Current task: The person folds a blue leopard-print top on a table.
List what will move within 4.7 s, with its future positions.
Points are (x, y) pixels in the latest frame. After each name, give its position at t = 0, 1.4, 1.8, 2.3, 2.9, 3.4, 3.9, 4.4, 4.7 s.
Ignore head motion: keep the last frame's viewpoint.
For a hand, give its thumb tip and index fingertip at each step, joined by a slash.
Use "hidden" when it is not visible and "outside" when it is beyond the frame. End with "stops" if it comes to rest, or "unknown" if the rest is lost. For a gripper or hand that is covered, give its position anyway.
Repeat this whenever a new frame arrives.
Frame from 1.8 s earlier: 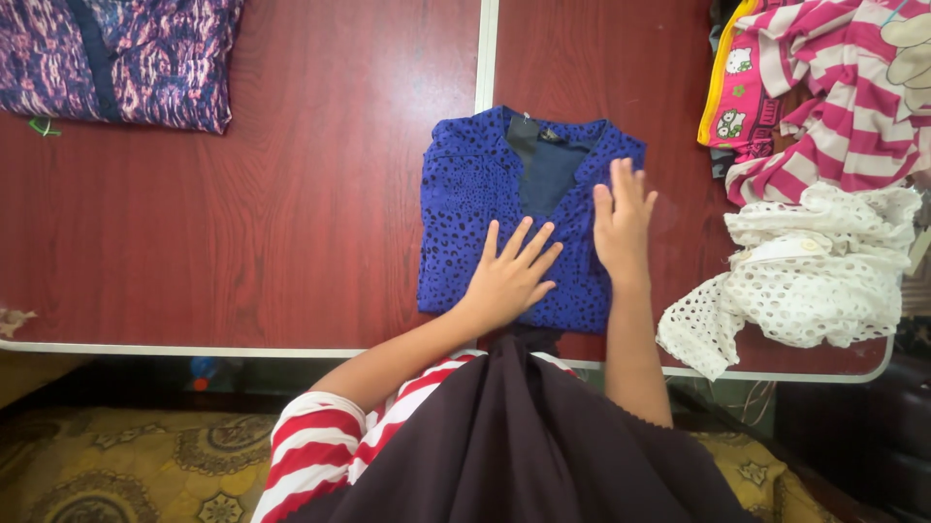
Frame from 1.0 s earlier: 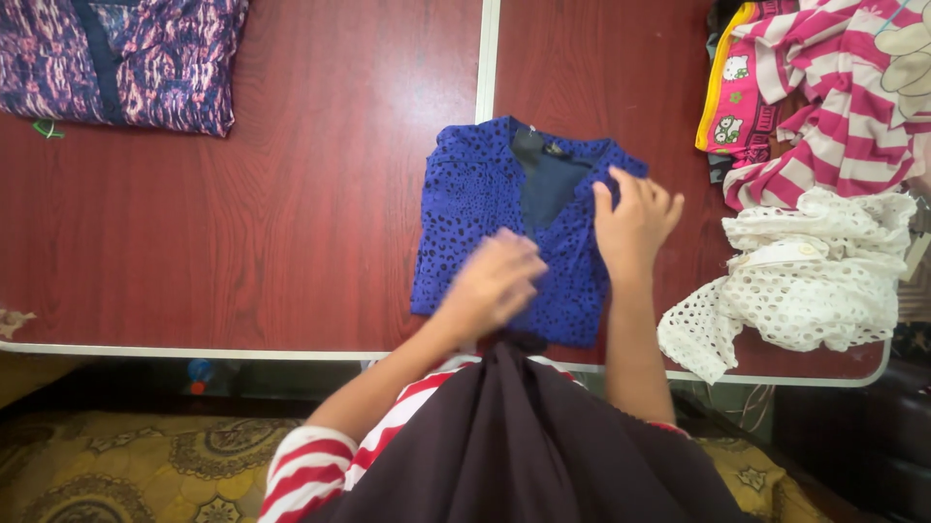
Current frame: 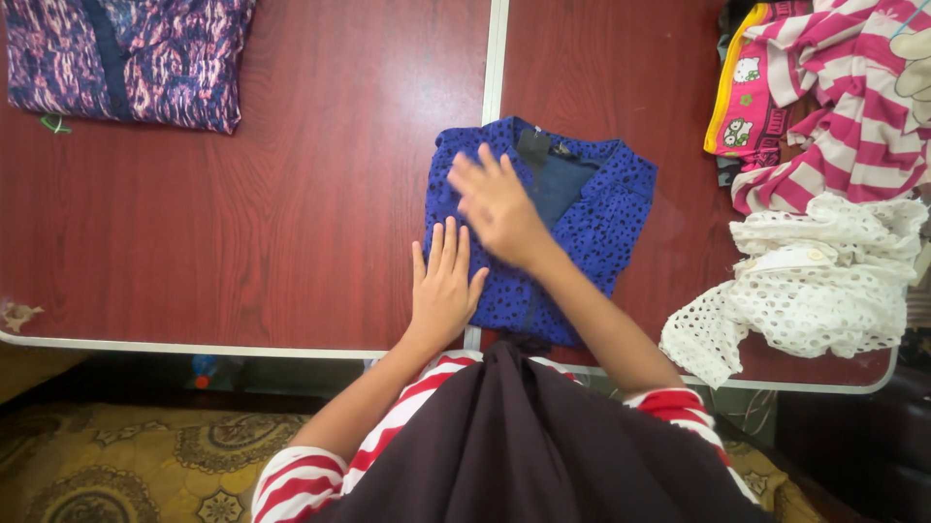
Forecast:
left hand: (487, 269)/(466, 229) (578, 346)/(598, 332) (576, 349)/(598, 334) (571, 349)/(592, 341) (573, 347)/(597, 346) (517, 284)/(510, 240) (454, 188)/(415, 144) (470, 192)/(440, 148) (448, 161)/(416, 144)
right hand: (457, 203)/(446, 173) (607, 237)/(608, 220) (556, 230)/(601, 183) (607, 169)/(625, 140) (561, 220)/(601, 177) (544, 272)/(574, 230) (491, 274)/(512, 216) (465, 305)/(468, 251) (493, 247)/(486, 234)

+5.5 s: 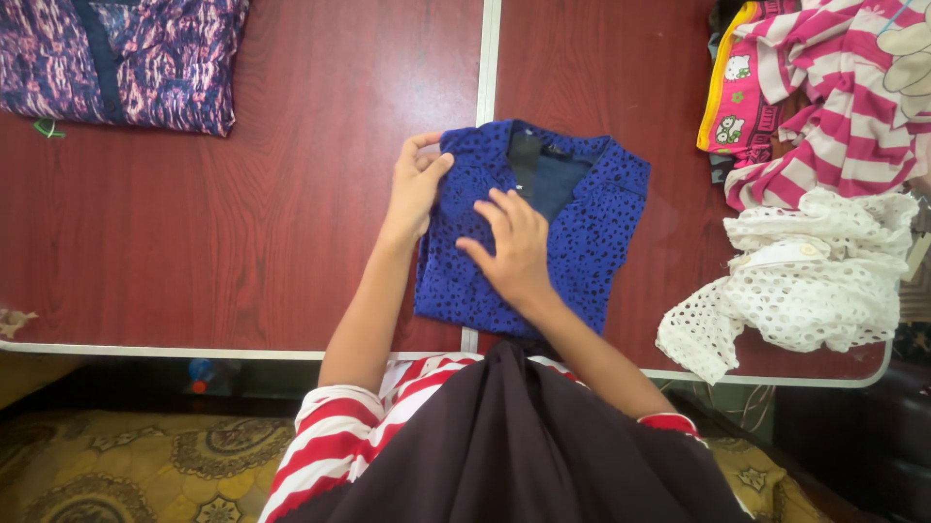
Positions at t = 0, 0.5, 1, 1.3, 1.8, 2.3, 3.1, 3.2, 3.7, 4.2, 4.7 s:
left hand: (449, 156)/(442, 138) (442, 145)/(436, 135) (454, 136)/(447, 127) (432, 153)/(422, 142) (440, 212)/(434, 212) (439, 209)/(428, 206) (493, 203)/(475, 154) (494, 202)/(477, 153) (496, 205)/(464, 140) (493, 198)/(454, 143) (510, 274)/(502, 228)
right hand: (455, 243)/(478, 203) (438, 327)/(437, 281) (436, 328)/(431, 290) (436, 326)/(432, 291) (436, 328)/(436, 292) (436, 329)/(436, 298) (438, 323)/(428, 302) (437, 327)/(425, 307) (435, 331)/(425, 304) (453, 324)/(446, 310) (507, 265)/(505, 232)

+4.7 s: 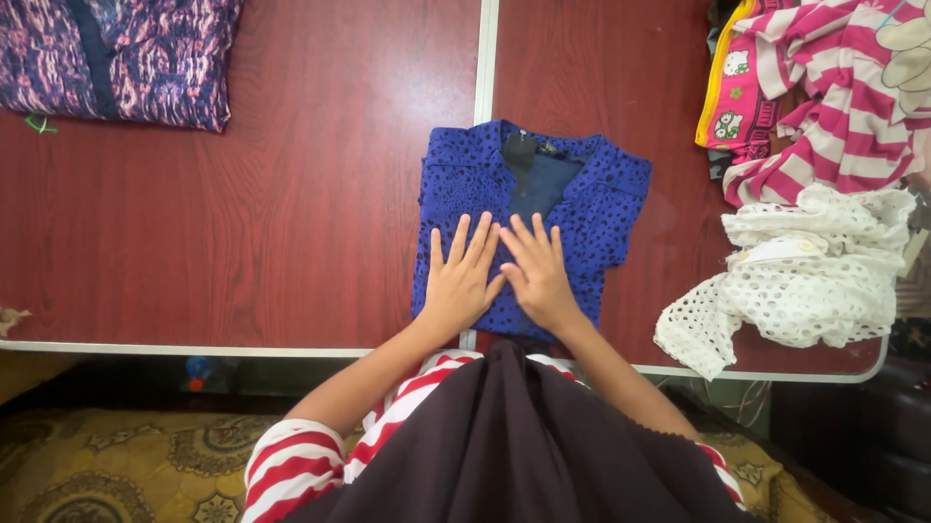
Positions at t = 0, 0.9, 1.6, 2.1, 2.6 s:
blue leopard-print top: (521, 230) (520, 235) (517, 235) (519, 233) (465, 213)
left hand: (507, 272)/(499, 226) (561, 324)/(577, 304) (562, 316)/(580, 301) (460, 221)/(418, 194) (401, 208)/(382, 176)
right hand: (504, 263)/(502, 230) (570, 203)/(605, 166) (631, 159)/(649, 129) (577, 234)/(611, 225) (513, 210)/(539, 183)

